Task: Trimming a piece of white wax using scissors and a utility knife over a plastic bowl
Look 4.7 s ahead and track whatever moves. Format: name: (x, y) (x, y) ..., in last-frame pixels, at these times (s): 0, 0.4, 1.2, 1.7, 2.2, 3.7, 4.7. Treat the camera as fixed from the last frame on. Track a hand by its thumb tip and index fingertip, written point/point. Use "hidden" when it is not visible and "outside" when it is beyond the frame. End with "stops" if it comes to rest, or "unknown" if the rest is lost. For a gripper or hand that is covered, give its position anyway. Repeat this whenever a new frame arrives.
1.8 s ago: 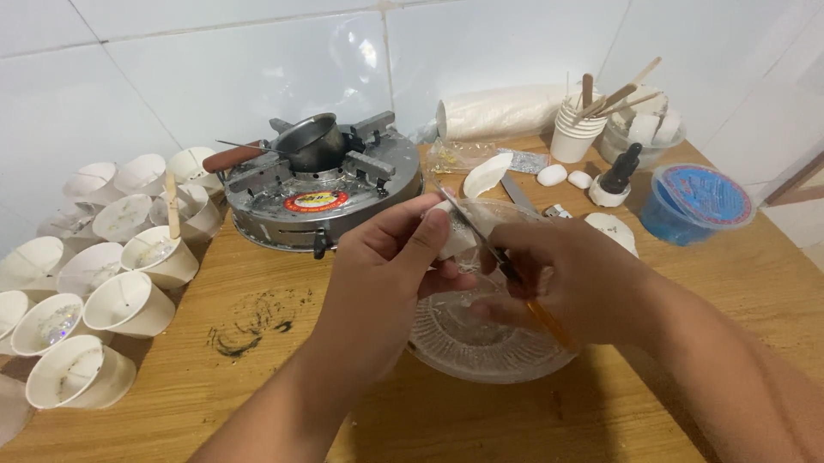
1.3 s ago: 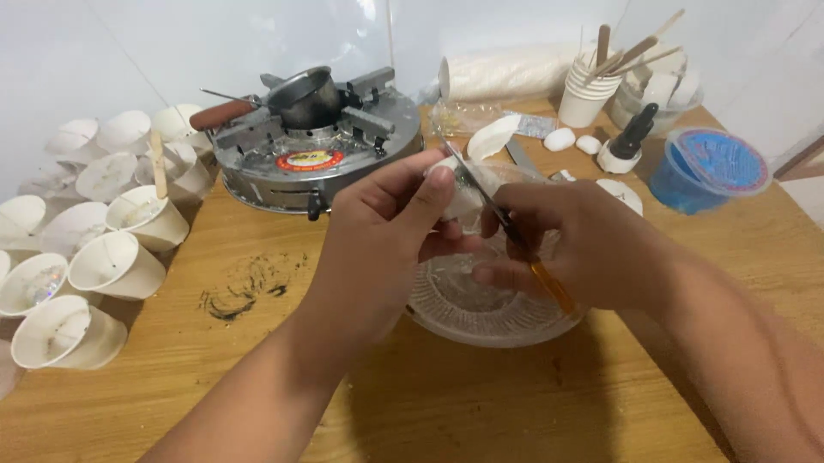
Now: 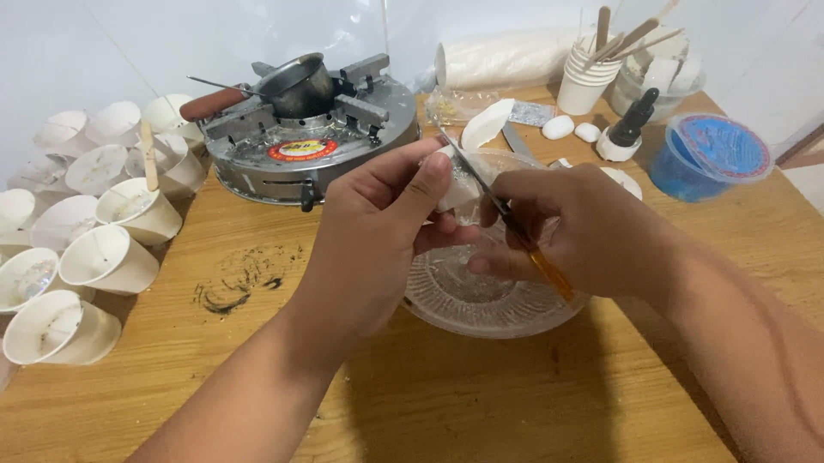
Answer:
small white wax piece: (456, 177) (457, 178) (426, 154) (434, 158) (428, 156) stops
left hand: (440, 162)/(462, 142) (443, 162)/(462, 146) (439, 169)/(421, 147) (453, 177)/(432, 153) (447, 174)/(423, 152) (442, 171)/(417, 134) (444, 171)/(420, 139)
right hand: (470, 268)/(499, 238) (473, 263)/(525, 243) (473, 262)/(493, 230) (470, 257)/(511, 238) (498, 247)/(514, 239) (489, 240)/(517, 240) (478, 244)/(518, 240)

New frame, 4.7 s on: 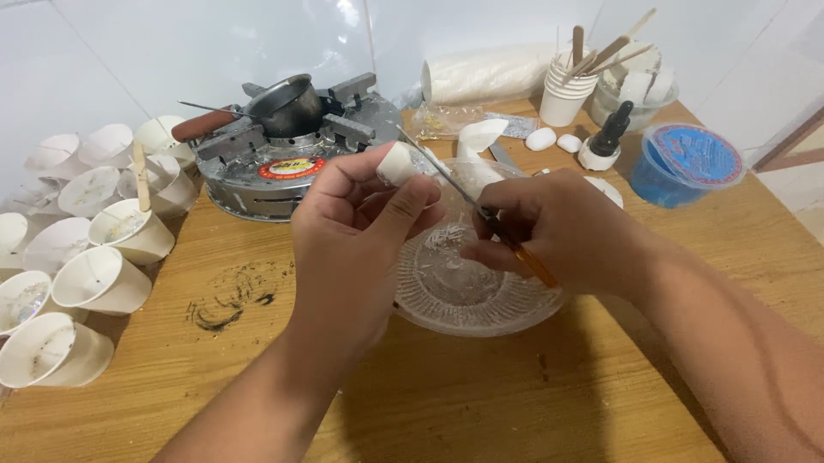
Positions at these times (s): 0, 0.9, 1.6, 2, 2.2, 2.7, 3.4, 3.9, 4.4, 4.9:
left hand: (427, 185)/(403, 154) (423, 183)/(407, 152) (429, 185)/(413, 155) (426, 184)/(410, 157) (429, 185)/(415, 155) (426, 183)/(405, 158) (418, 180)/(409, 154) stops
right hand: (464, 253)/(502, 249) (463, 258)/(497, 246) (460, 280)/(481, 244) (458, 270)/(507, 250) (460, 282)/(477, 244) (453, 280)/(488, 250) (456, 281)/(478, 245) (454, 272)/(493, 247) (453, 274)/(486, 249) (456, 278)/(483, 248)

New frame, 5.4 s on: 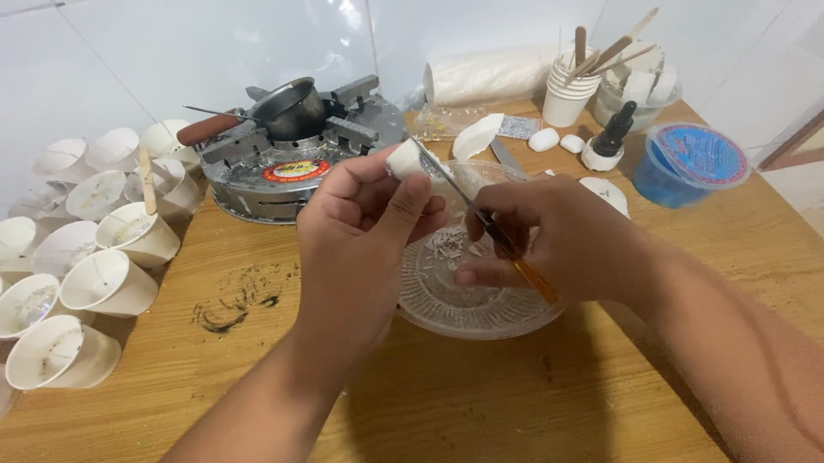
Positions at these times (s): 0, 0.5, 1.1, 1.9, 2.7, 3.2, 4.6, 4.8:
small white wax piece: (408, 162) (412, 163) (406, 164) (400, 160) (409, 162) (417, 168) (426, 173) (424, 175)
left hand: (418, 182)/(409, 159) (422, 184)/(411, 161) (415, 180)/(412, 167) (407, 174)/(407, 163) (410, 175)/(414, 160) (421, 179)/(422, 164) (418, 175)/(426, 157) (419, 176)/(425, 156)
right hand: (458, 286)/(485, 249) (457, 281)/(481, 246) (457, 278)/(506, 248) (462, 262)/(505, 244) (477, 251)/(505, 245) (476, 248)/(501, 245) (457, 270)/(497, 244) (457, 267)/(505, 237)

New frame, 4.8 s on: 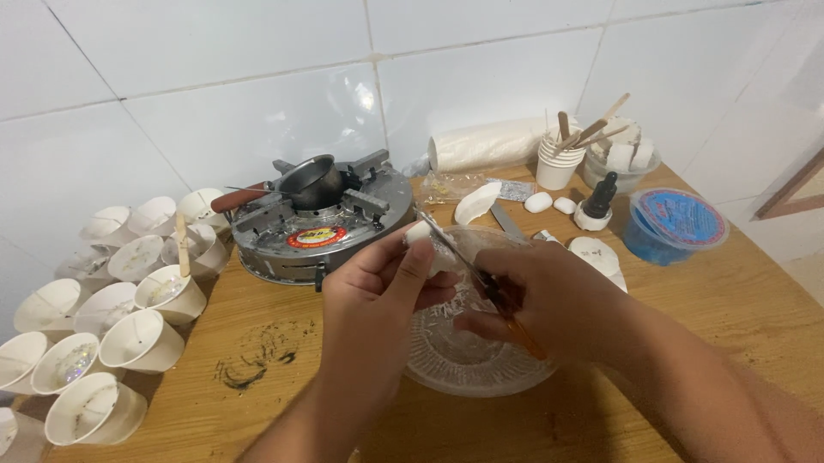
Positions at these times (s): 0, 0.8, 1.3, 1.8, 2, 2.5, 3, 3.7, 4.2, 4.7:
small white wax piece: (429, 244) (421, 240) (415, 236) (415, 236) (414, 234) (418, 238) (425, 239) (434, 248) (424, 248) (422, 248)
left hand: (425, 247)/(430, 227) (417, 244)/(426, 226) (412, 243)/(423, 224) (411, 241)/(422, 223) (411, 241)/(420, 217) (416, 246)/(422, 224) (422, 246)/(432, 226) (423, 245)/(440, 231) (411, 239)/(431, 222) (407, 240)/(427, 221)
right hand: (460, 325)/(504, 297) (459, 323)/(509, 300) (473, 310)/(503, 301) (472, 312)/(511, 303) (470, 321)/(494, 305) (468, 327)/(498, 303) (457, 333)/(499, 305) (459, 330)/(501, 301) (475, 313)/(507, 301) (487, 305)/(509, 297)

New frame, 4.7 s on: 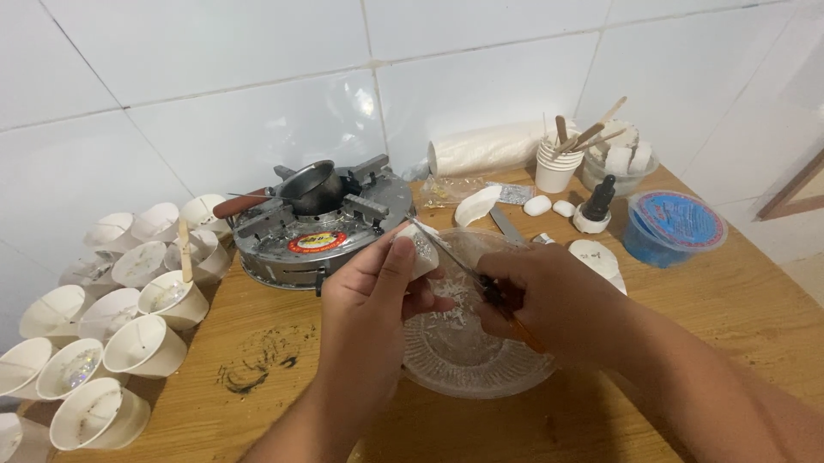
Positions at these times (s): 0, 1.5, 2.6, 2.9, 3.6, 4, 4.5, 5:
small white wax piece: (420, 252) (416, 252) (421, 250) (420, 249) (419, 249) (407, 243) (404, 243) (413, 247)
left hand: (405, 244)/(425, 226) (434, 262)/(431, 231) (405, 242)/(416, 245) (402, 242)/(412, 245) (406, 244)/(413, 245) (407, 251)/(394, 233) (404, 249)/(392, 233) (418, 253)/(404, 234)
right hand: (486, 308)/(507, 300) (470, 314)/(476, 293) (473, 315)/(500, 305) (483, 309)/(504, 303) (477, 318)/(498, 306) (467, 317)/(487, 302) (480, 311)/(509, 303) (473, 309)/(505, 305)

